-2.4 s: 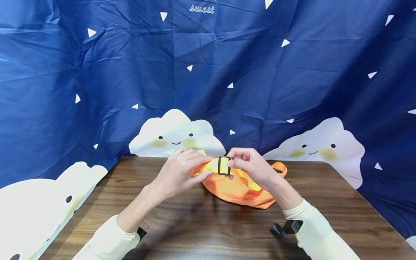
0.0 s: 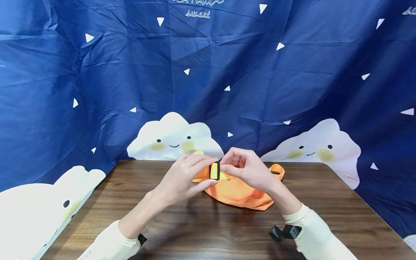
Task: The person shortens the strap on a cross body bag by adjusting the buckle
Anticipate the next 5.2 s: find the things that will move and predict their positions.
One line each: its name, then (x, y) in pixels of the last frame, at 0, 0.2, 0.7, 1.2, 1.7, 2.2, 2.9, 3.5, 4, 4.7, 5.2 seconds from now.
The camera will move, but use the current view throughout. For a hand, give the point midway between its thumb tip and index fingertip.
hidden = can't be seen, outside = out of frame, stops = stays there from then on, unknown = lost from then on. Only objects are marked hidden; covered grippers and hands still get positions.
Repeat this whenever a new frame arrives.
right hand: (226, 167) (225, 166) (227, 163) (223, 169) (227, 167) (226, 168) (225, 170) (227, 171) (228, 170) (225, 171) (234, 160)

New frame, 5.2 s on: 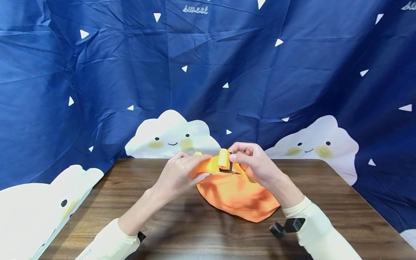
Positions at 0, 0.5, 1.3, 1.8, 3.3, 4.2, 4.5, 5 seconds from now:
orange cross-body bag: (238, 196) (238, 197) (237, 197) (239, 197) (238, 202) (239, 205) (239, 206) (237, 209)
left hand: (215, 167) (213, 166) (205, 161) (209, 164) (215, 171) stops
right hand: (233, 158) (238, 155) (242, 152) (230, 160) (221, 168) (223, 165) (224, 166) (223, 169)

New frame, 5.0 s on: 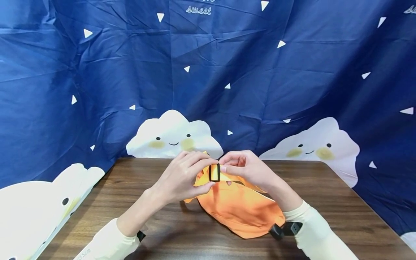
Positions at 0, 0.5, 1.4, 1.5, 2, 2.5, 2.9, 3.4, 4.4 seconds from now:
orange cross-body bag: (239, 209) (238, 211) (238, 214) (237, 213) (235, 217) (233, 216) (234, 218) (233, 220) (232, 222)

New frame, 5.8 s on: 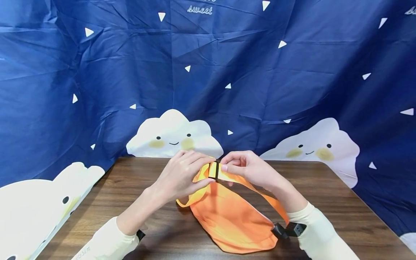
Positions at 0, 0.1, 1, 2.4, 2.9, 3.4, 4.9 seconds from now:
right hand: (226, 169) (228, 170) (230, 169) (229, 171) (233, 174) (231, 168) (229, 177)

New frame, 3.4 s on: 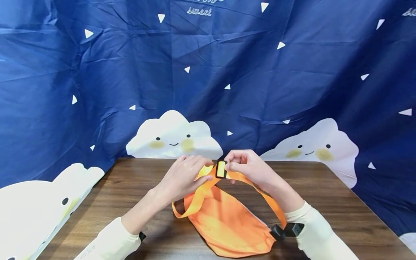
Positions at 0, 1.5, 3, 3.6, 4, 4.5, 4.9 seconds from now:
right hand: (231, 169) (229, 177) (227, 174) (227, 172) (230, 169) (232, 167) (229, 170)

